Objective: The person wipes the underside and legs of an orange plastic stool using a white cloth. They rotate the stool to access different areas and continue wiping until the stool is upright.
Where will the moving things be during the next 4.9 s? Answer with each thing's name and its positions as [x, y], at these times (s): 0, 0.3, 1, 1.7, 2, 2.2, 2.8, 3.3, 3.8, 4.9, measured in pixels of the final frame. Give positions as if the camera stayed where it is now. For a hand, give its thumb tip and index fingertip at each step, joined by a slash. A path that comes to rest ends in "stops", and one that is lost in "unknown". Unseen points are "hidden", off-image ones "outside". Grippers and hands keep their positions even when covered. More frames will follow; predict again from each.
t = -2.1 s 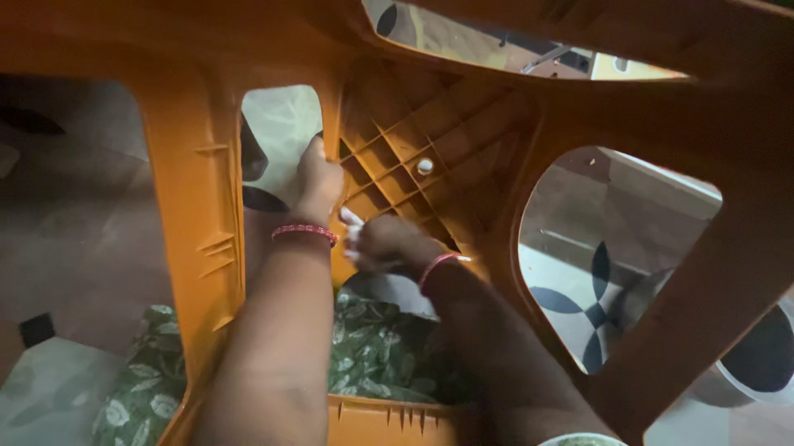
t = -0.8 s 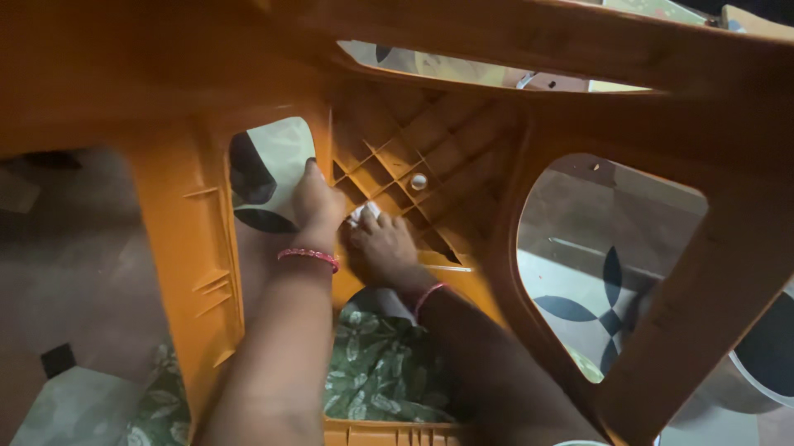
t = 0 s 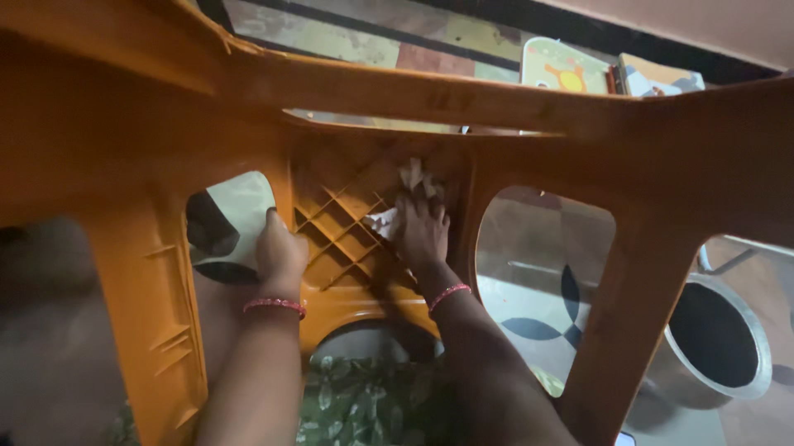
white cloth: [404, 201] [397, 208] [403, 211] [384, 192] [383, 196] [380, 190] [340, 181] [318, 180] [319, 204] [385, 185]
right hand: [394, 221]/[399, 194] [387, 241]/[389, 200] [422, 198]/[426, 180] [382, 193]/[396, 176] [395, 182]/[398, 182] [385, 212]/[390, 179] [349, 196]/[351, 165] [333, 183]/[333, 168] [341, 217]/[337, 199] [383, 219]/[393, 184]

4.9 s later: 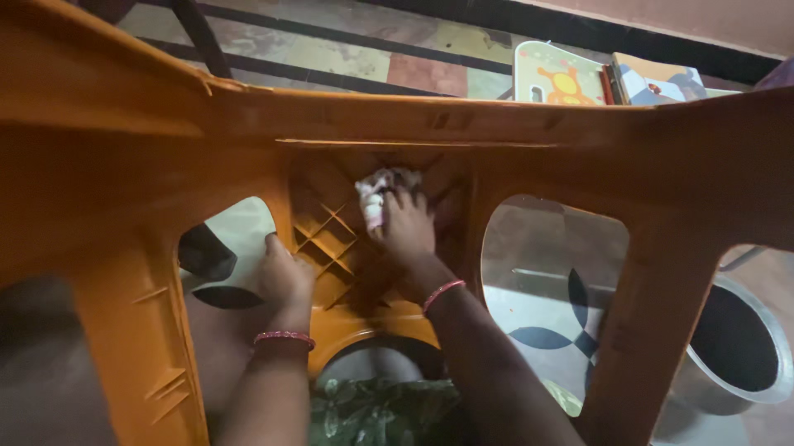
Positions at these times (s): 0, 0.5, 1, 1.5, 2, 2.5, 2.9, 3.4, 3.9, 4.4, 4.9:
white cloth: [382, 193] [366, 187] [345, 188] [352, 200] [342, 219] [373, 194] [352, 213] [366, 212] [404, 176] [430, 174] [405, 208]
right hand: [382, 227]/[391, 192] [365, 210]/[369, 177] [356, 205]/[353, 188] [361, 231]/[355, 215] [346, 246]/[353, 234] [379, 228]/[375, 194] [359, 243]/[361, 225] [372, 229]/[375, 205] [403, 213]/[407, 193] [429, 197]/[435, 182] [417, 210]/[418, 200]

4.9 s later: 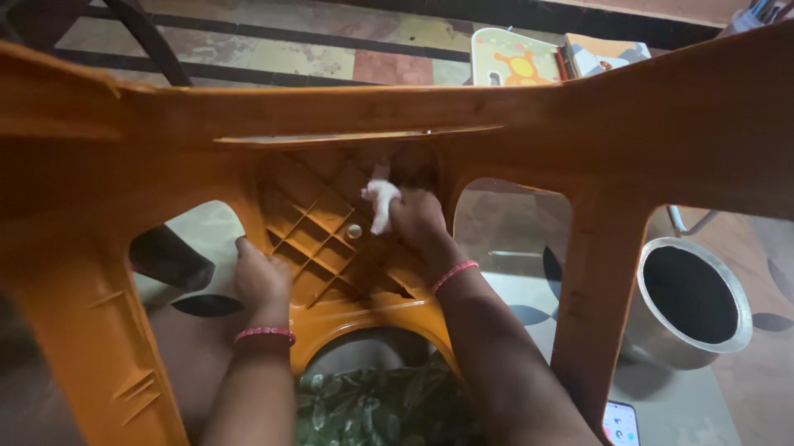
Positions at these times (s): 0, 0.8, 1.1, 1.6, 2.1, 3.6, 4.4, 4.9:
white cloth: [381, 199] [408, 164] [357, 228] [410, 209] [401, 229] [378, 244] [388, 248] [387, 252]
left hand: [270, 256]/[251, 247] [271, 254]/[251, 244] [271, 255]/[252, 244] [266, 253]/[251, 246] [263, 255]/[247, 247] [380, 238]/[364, 219] [377, 218]/[375, 205] [377, 217]/[375, 208]
right hand: [392, 200]/[394, 191] [392, 201]/[399, 189] [372, 237]/[377, 229] [398, 216]/[420, 176] [404, 218]/[404, 209] [395, 237]/[392, 219] [388, 247]/[406, 235] [398, 253]/[399, 247]

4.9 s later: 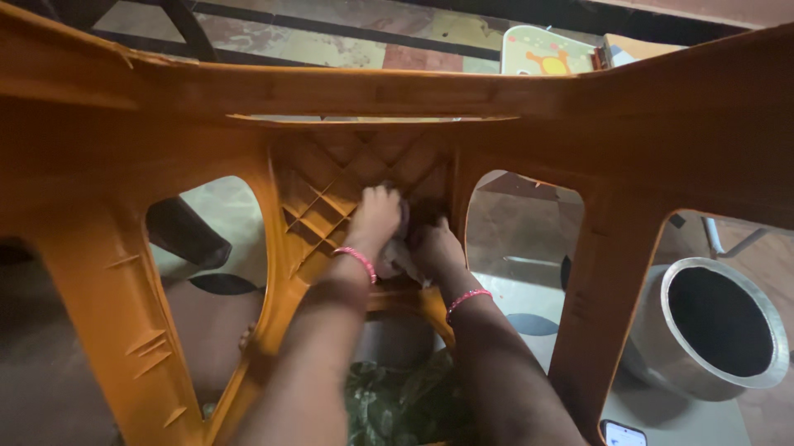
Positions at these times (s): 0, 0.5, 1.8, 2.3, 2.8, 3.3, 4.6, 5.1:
white cloth: [397, 245] [441, 200] [457, 174] [428, 235] [419, 235] [422, 246] [305, 205] [322, 235]
left hand: [390, 209]/[388, 200] [460, 182]/[449, 162] [341, 146]/[337, 122] [337, 148]/[339, 109] [332, 157]/[333, 107] [304, 198]/[296, 172] [274, 208]/[276, 203] [281, 216]/[279, 200]
right hand: [408, 247]/[409, 241] [406, 238]/[419, 224] [458, 203]/[452, 171] [424, 254]/[429, 239] [406, 244]/[409, 231] [414, 244]/[424, 237] [303, 249]/[300, 230] [294, 279]/[297, 265]

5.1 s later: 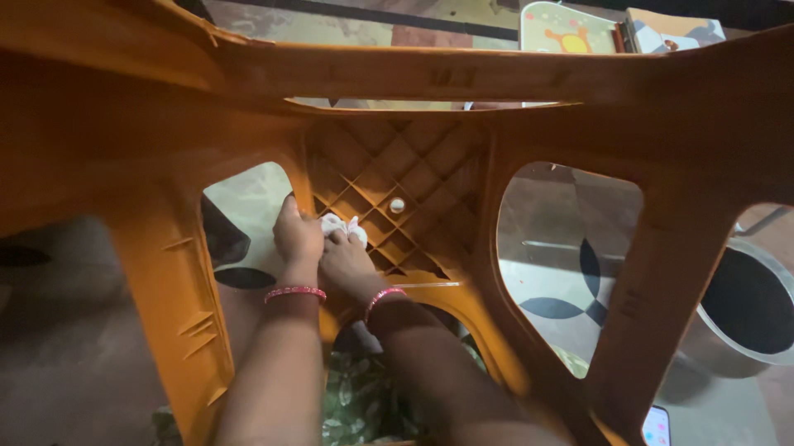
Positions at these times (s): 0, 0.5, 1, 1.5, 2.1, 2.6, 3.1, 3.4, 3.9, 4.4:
white cloth: [344, 229] [344, 246] [361, 226] [364, 147] [313, 155] [311, 144] [294, 159] [339, 155] [358, 187] [370, 159]
left hand: [302, 211]/[300, 194] [309, 224]/[290, 197] [310, 171]/[255, 160] [292, 146]/[287, 152] [294, 151]/[295, 159] [305, 162]/[299, 160] [305, 160]/[301, 156] [308, 168]/[302, 165] [292, 158]/[293, 169] [299, 159]/[296, 159]
right hand: [318, 274]/[319, 260] [337, 294]/[338, 279] [383, 200]/[376, 195] [357, 157]/[361, 147] [320, 155]/[314, 152] [314, 155]/[302, 144] [292, 157]/[297, 152] [320, 181]/[319, 165] [363, 188]/[361, 180] [379, 176]/[373, 165]

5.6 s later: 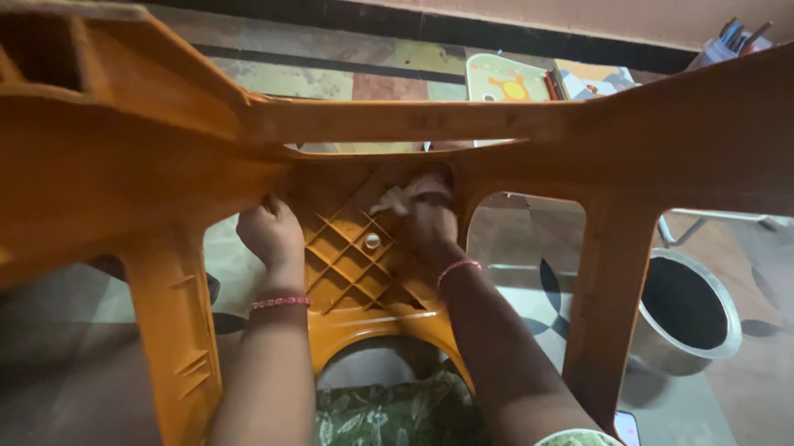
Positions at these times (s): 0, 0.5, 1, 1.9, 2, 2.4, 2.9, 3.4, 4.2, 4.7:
white cloth: [414, 193] [438, 205] [445, 177] [422, 234] [418, 236] [393, 218] [354, 216] [331, 235] [321, 282] [320, 340]
right hand: [410, 213]/[414, 208] [429, 221]/[435, 215] [449, 219]/[453, 184] [411, 263]/[402, 239] [407, 268]/[404, 250] [385, 246]/[390, 227] [356, 252]/[345, 225] [330, 273]/[334, 264] [319, 329]/[330, 310] [334, 323]/[322, 326]

